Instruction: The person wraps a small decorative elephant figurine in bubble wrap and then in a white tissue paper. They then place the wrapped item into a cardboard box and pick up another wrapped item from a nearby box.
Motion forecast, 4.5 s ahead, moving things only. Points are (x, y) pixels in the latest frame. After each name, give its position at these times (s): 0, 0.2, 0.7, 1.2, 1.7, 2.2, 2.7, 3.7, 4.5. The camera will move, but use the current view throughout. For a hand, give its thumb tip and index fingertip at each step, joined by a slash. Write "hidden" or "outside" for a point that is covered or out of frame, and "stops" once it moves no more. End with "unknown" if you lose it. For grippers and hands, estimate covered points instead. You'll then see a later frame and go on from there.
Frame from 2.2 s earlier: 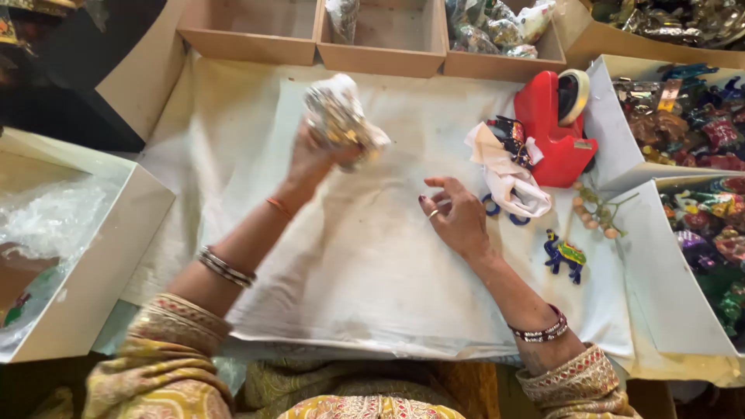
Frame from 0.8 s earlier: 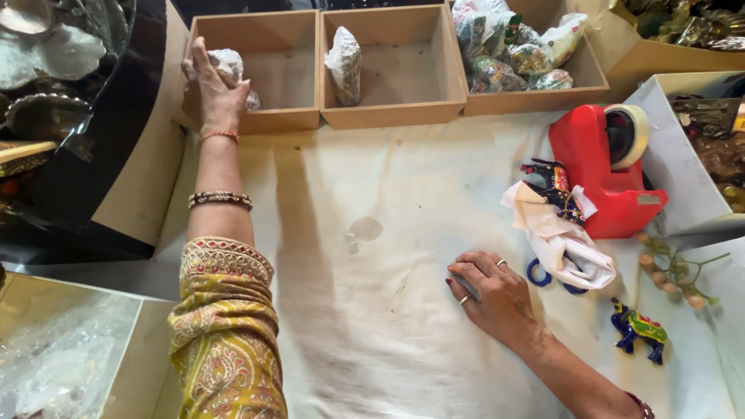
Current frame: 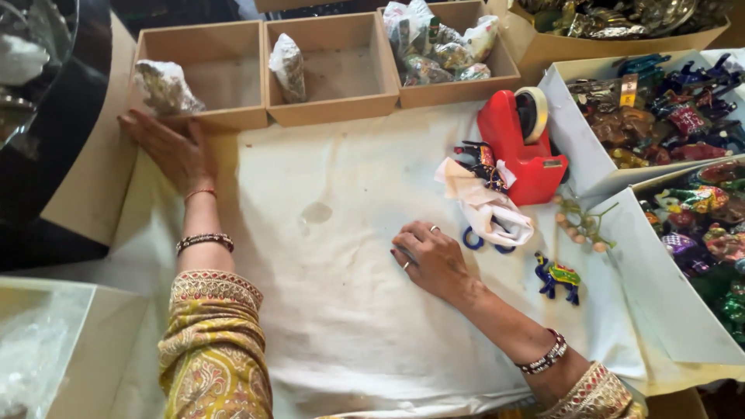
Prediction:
white cloth rag: (484, 207) (484, 207) (484, 207) (484, 207) (484, 207) (484, 207) (484, 207) (486, 192) (431, 221)
left hand: (197, 117)/(136, 107) (227, 141)/(176, 128) (356, 295)/(358, 256) outside/(466, 402) (319, 362)/(300, 315) outside (250, 412)/(218, 390) (358, 396)/(377, 343) (399, 226)/(403, 213)
right hand: (396, 251)/(399, 243) (399, 250)/(401, 242) (403, 241)/(405, 235) (409, 230)/(411, 226) (409, 231)/(411, 227) (414, 222)/(417, 216) (419, 222)/(421, 218) (463, 199)/(474, 177) (412, 243)/(411, 216)

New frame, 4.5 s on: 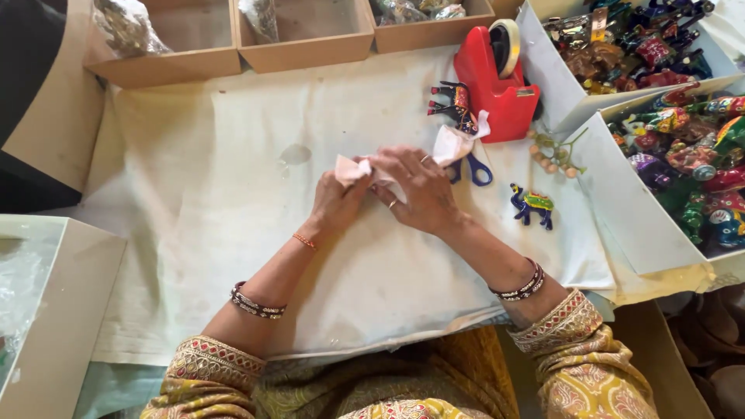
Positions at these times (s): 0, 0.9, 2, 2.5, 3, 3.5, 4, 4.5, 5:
white cloth rag: (396, 165) (388, 159) (401, 156) (442, 110) (486, 141) stops
black and red painted animal figurine: (456, 105) (456, 105) (400, 110) (312, 144) (318, 152) (316, 153) (311, 150) stops
left hand: (367, 175)/(370, 163) (368, 176)/(363, 140) (385, 124)/(388, 126) (305, 171)/(299, 170) (336, 195)/(336, 195) (311, 184)/(309, 155) (312, 256)/(303, 210) (195, 408)/(202, 395) (222, 346)/(208, 342)
right hand: (377, 187)/(375, 158) (400, 165)/(388, 137) (382, 180)/(385, 152) (437, 125)/(437, 115) (414, 151)/(415, 132) (403, 171)/(405, 149) (400, 167)/(401, 147) (402, 163)/(405, 147) (404, 161)/(406, 144)

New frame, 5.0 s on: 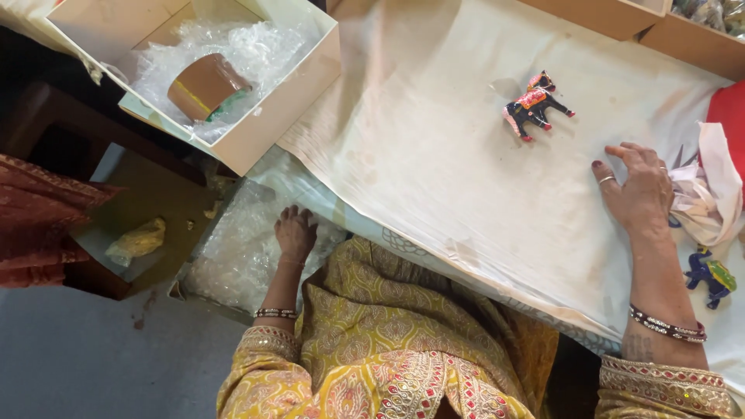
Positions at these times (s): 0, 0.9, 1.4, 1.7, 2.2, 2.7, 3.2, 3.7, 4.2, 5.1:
black and red painted animal figurine: (533, 105) (533, 105) (533, 105) (533, 105) (533, 105) (533, 105) (532, 112) (539, 158) stops
clear bubble wrap sheet: hidden (288, 253) (343, 198) (448, 83) (488, 127) (578, 164) (631, 138) (591, 132) (561, 118) (568, 117)
left hand: (317, 225)/(309, 215) (263, 232)/(277, 226) (344, 101)/(354, 103) (467, 7)/(474, 11) (505, 74)/(504, 75) (585, 136)/(597, 122) (528, 134)/(523, 104) (567, 140)/(565, 69) (522, 106)/(528, 98) (525, 103)/(521, 54)
right hand: (597, 166)/(610, 153) (598, 167)/(610, 153) (587, 166)/(602, 148) (585, 167)/(599, 146) (638, 155)/(663, 143) (570, 167)/(590, 150) (701, 147)/(683, 143) (640, 140)/(637, 137) (641, 154)/(687, 114) (628, 147)/(613, 148)

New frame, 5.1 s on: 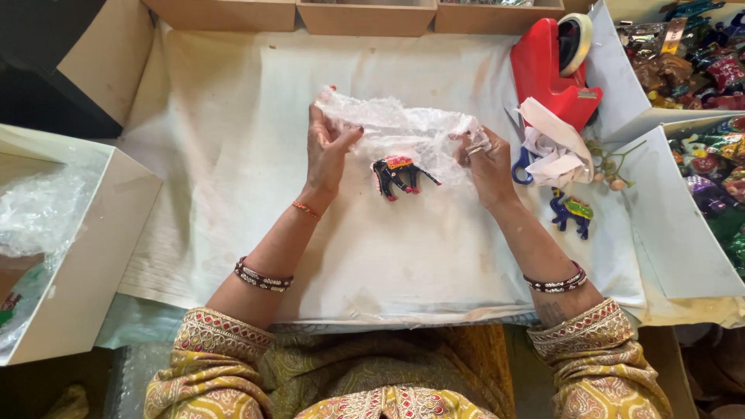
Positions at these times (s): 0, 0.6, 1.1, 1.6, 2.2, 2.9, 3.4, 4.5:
black and red painted animal figurine: (399, 172) (405, 170) (411, 162) (420, 163) (403, 167) (470, 120) (489, 127) (489, 127)
clear bubble wrap sheet: (402, 128) (388, 142) (388, 139) (440, 134) (377, 68) (374, 126) (409, 119) (410, 101)
left hand: (358, 132)/(334, 89) (422, 174)/(405, 156) (410, 179)/(408, 174) (416, 183)/(424, 173) (351, 117)/(347, 111) (400, 176)/(413, 173) (406, 190)/(416, 183) (395, 159)/(391, 148)
right hand: (462, 134)/(453, 138) (444, 162)/(431, 163) (441, 166)/(435, 158) (506, 119)/(495, 122) (422, 178)/(426, 139) (439, 173)/(457, 136) (439, 155)/(450, 129) (452, 149)/(449, 136)

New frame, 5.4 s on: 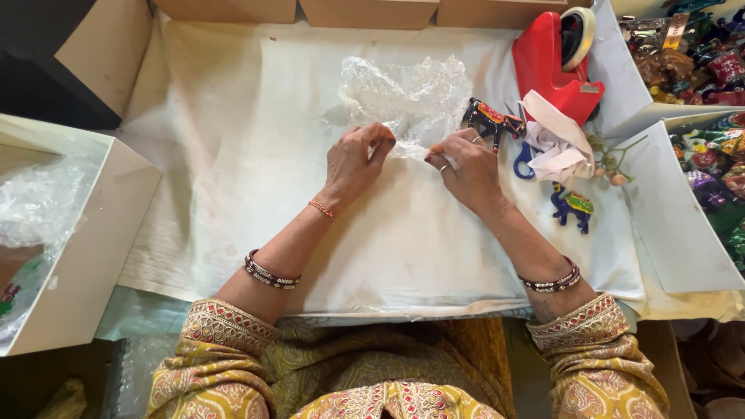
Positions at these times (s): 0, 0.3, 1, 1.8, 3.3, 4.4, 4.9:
clear bubble wrap sheet: (406, 105) (404, 107) (405, 110) (404, 122) (405, 119) (406, 122) (401, 126)
left hand: (390, 142)/(389, 140) (382, 134)/(381, 129) (399, 146)/(397, 146) (423, 202)/(407, 199) (358, 140)/(370, 125) (353, 129)/(348, 99) (335, 121)/(333, 95)
right hand: (428, 156)/(434, 152) (434, 153)/(440, 147) (427, 156)/(431, 154) (431, 183)/(414, 146) (416, 172)/(416, 150) (412, 181)/(409, 171) (418, 181)/(413, 174)

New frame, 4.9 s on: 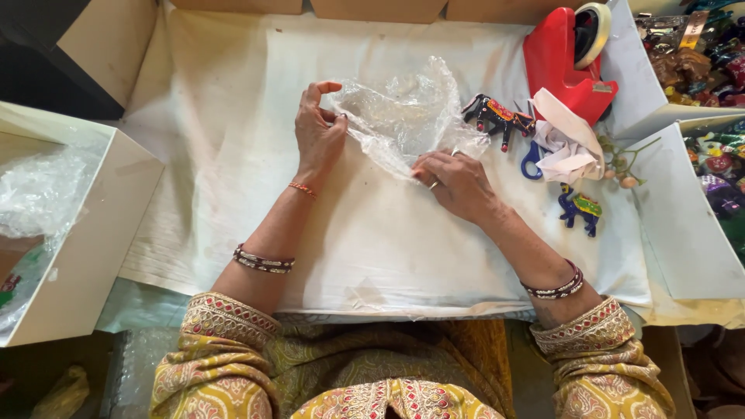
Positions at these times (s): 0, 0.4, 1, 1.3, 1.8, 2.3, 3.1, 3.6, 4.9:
left hand: (341, 116)/(339, 89) (389, 153)/(393, 123) (379, 131)/(372, 122) (405, 151)/(398, 148) (417, 163)/(405, 164) (421, 160)/(410, 162) (421, 162)/(413, 153) (420, 165)/(410, 156) (406, 153)/(403, 152)
right hand: (423, 177)/(418, 170) (458, 130)/(445, 129) (445, 143)/(443, 143) (421, 163)/(429, 140) (429, 153)/(434, 151) (452, 135)/(450, 142) (438, 151)/(436, 151) (430, 162)/(431, 157) (458, 134)/(451, 138)

